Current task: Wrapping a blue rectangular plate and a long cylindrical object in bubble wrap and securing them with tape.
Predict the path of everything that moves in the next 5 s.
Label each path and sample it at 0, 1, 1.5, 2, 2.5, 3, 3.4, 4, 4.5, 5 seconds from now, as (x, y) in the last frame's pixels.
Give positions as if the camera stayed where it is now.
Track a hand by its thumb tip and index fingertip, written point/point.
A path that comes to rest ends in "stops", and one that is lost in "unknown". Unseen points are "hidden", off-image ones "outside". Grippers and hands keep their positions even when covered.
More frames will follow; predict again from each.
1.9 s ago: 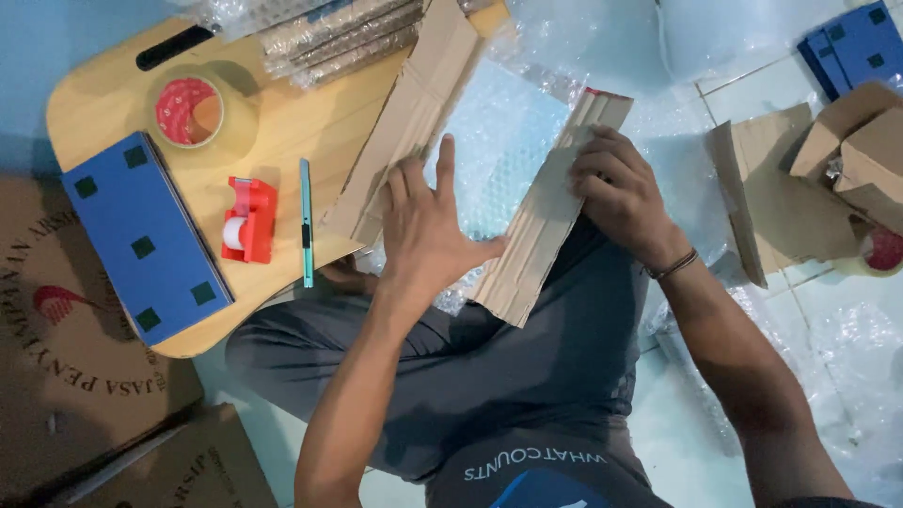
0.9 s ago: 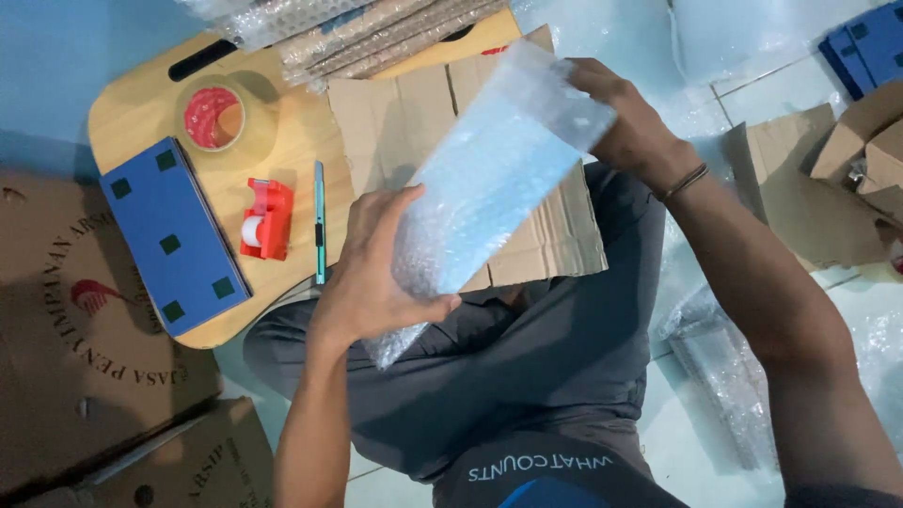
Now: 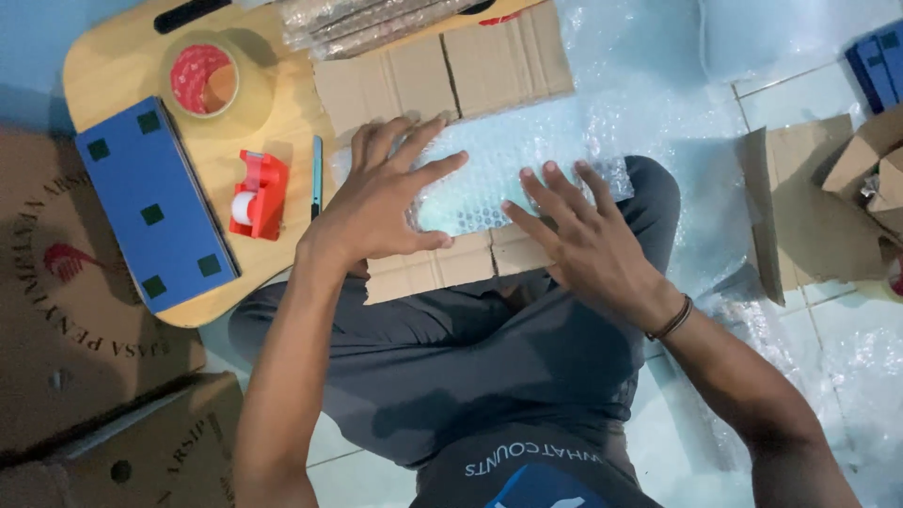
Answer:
brown cardboard sheet: (466, 148) (456, 134) (451, 132) (450, 129) stops
bubble-wrapped light blue plate: (483, 172) (470, 174) (466, 177) (464, 176) (465, 176) (464, 176) (459, 181) (460, 181) (462, 179) (469, 177)
left hand: (438, 243)/(458, 161) (424, 251)/(443, 221) (449, 249)/(440, 231) (446, 241)/(441, 235) (444, 246)/(442, 233) (447, 243)/(443, 230) (456, 268)/(436, 224) (460, 258)/(424, 151) (461, 262)/(427, 162) (467, 280)/(434, 152)
right hand: (557, 256)/(509, 200) (524, 224)/(501, 210) (513, 237)/(507, 215) (495, 240)/(512, 211) (500, 239)/(517, 208) (504, 249)/(515, 205) (494, 252)/(499, 190) (493, 255)/(477, 147) (495, 255)/(492, 157) (495, 250)/(491, 149)

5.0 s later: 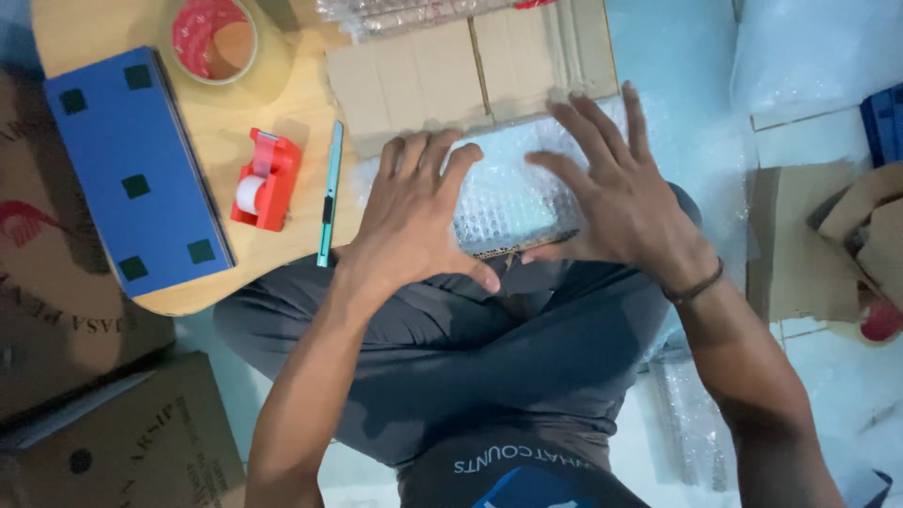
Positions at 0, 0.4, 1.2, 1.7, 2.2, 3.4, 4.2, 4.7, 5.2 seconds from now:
brown cardboard sheet: (485, 127) (489, 148) (590, 268) (530, 181) (540, 150) (527, 140) (529, 114) stops
bubble-wrapped light blue plate: (505, 183) (517, 199) (523, 141) (562, 160) (541, 170) (521, 181) (527, 152) (525, 138) (526, 137)
left hand: (489, 291)/(472, 153) (497, 227)/(464, 135) (404, 175)/(381, 123) (466, 174)/(448, 127) (509, 161)/(519, 99) (466, 270)/(516, 203) (487, 225)/(486, 207) (498, 199)/(480, 193) (478, 229)/(486, 181)
right hand: (523, 264)/(531, 156) (583, 244)/(581, 240) (697, 236)/(733, 250) (679, 141)/(677, 112) (625, 245)/(632, 218) (569, 264)/(562, 183) (560, 230)/(569, 172) (545, 195)/(575, 163) (563, 192)/(580, 168)

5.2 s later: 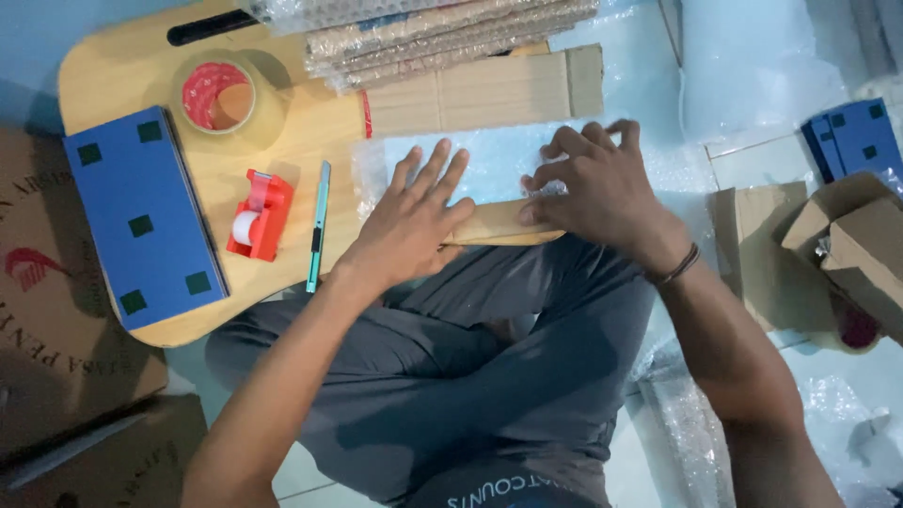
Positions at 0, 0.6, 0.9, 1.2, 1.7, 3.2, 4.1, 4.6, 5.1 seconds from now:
brown cardboard sheet: (491, 144) (494, 154) (495, 167) (493, 176) (494, 173) (494, 179) stops
left hand: (456, 252)/(460, 208) (482, 263)/(470, 217) (488, 257)/(474, 215) (487, 248)/(466, 211) (489, 239)/(469, 175) (482, 195)/(457, 129) (457, 170)/(458, 125) (462, 175)/(453, 176) (479, 235)/(447, 177)
right hand: (528, 213)/(542, 191) (484, 114)/(529, 48) (484, 130)/(532, 92) (481, 157)/(525, 114) (477, 249)/(481, 117) (480, 198)/(485, 131) (464, 249)/(490, 134) (476, 253)/(489, 135) (473, 247)/(490, 137)

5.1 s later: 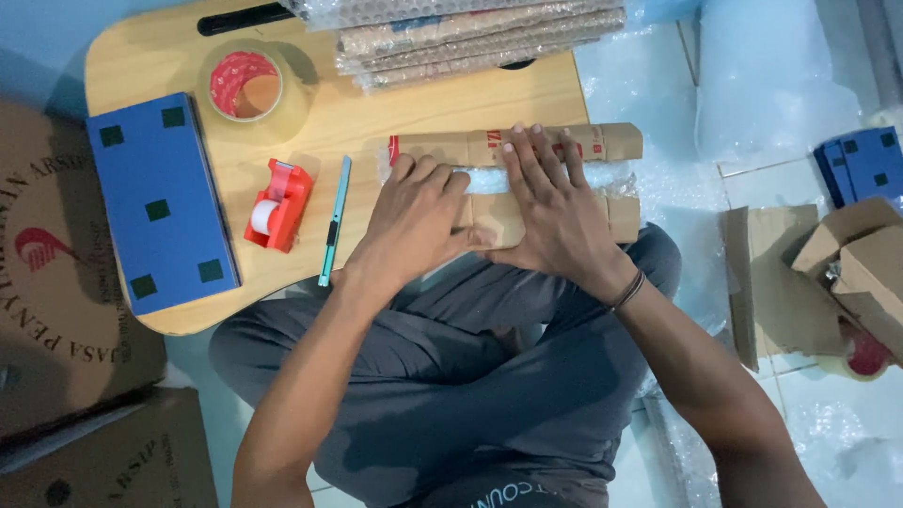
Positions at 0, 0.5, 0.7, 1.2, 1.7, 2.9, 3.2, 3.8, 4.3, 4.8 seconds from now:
bubble-wrapped light blue plate: (511, 179) (512, 181) (515, 182) (513, 182) (513, 179) (524, 178) (526, 179) (507, 187) (492, 187) (492, 186)
roll of clear packing tape: (255, 92) (255, 92) (255, 92) (255, 92) (255, 92) (273, 83) (346, 203) (503, 305) (514, 297) (515, 294)
left hand: (491, 241)/(462, 182) (491, 262)/(468, 174) (490, 260)/(473, 176) (473, 262)/(463, 179) (466, 253)/(470, 180) (286, 129)/(270, 89) (351, 235)/(333, 202) (497, 300)/(495, 300) (513, 297)/(507, 295) (518, 293)/(510, 298)
right hand: (483, 253)/(507, 145) (487, 255)/(507, 142) (487, 258)/(507, 144) (490, 260)/(507, 146) (493, 256)/(509, 144) (490, 248)/(516, 137) (485, 256)/(518, 140) (540, 239)/(499, 152) (551, 253)/(486, 159) (518, 256)/(492, 157)

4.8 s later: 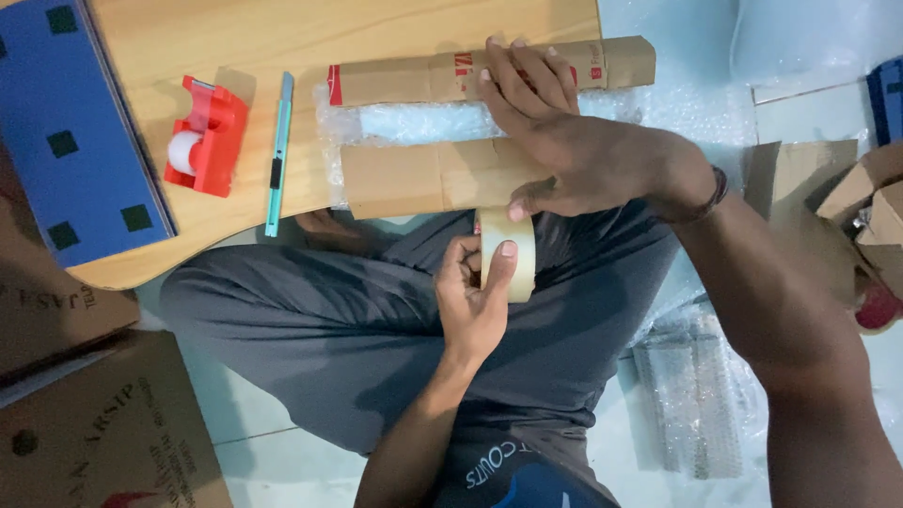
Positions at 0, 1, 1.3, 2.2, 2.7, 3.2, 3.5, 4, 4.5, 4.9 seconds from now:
roll of clear packing tape: (505, 254) (502, 254) (499, 253) (493, 253) (479, 254) (475, 256) (475, 259) (470, 267) (458, 273) (464, 264)
left hand: (509, 252)/(500, 257) (510, 268)/(496, 263) (512, 264)/(498, 260) (501, 251)/(490, 257) (488, 241)/(480, 248) (488, 263)/(473, 259) (494, 269)/(474, 266) (484, 284)/(466, 283) (468, 265)/(459, 273) (472, 247)/(465, 262)
right hand: (512, 209)/(488, 82) (525, 232)/(490, 78) (521, 200)/(489, 79) (517, 196)/(486, 86) (513, 190)/(486, 81) (511, 186)/(484, 76) (516, 196)/(486, 85) (515, 217)/(486, 82) (510, 220)/(493, 73) (525, 225)/(491, 73)

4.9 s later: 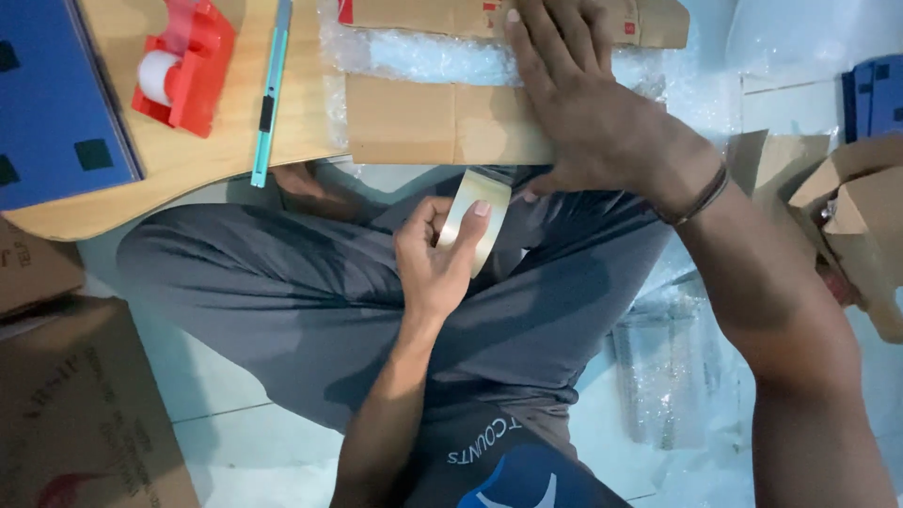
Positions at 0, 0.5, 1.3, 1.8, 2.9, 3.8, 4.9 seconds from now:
roll of clear packing tape: (473, 226) (478, 227) (487, 221) (482, 227) (485, 228) (481, 244) (462, 275)
left hand: (480, 210)/(469, 227) (483, 208)/(475, 229) (491, 202)/(482, 222) (487, 213)/(475, 232) (496, 224)/(477, 239) (488, 279)/(464, 266) (459, 291)/(453, 288)
right hand: (531, 193)/(514, 17) (514, 165)/(516, 13) (505, 154)/(515, 13) (543, 182)/(504, 27) (516, 207)/(510, 164) (529, 162)/(533, 161) (522, 173)/(521, 158)

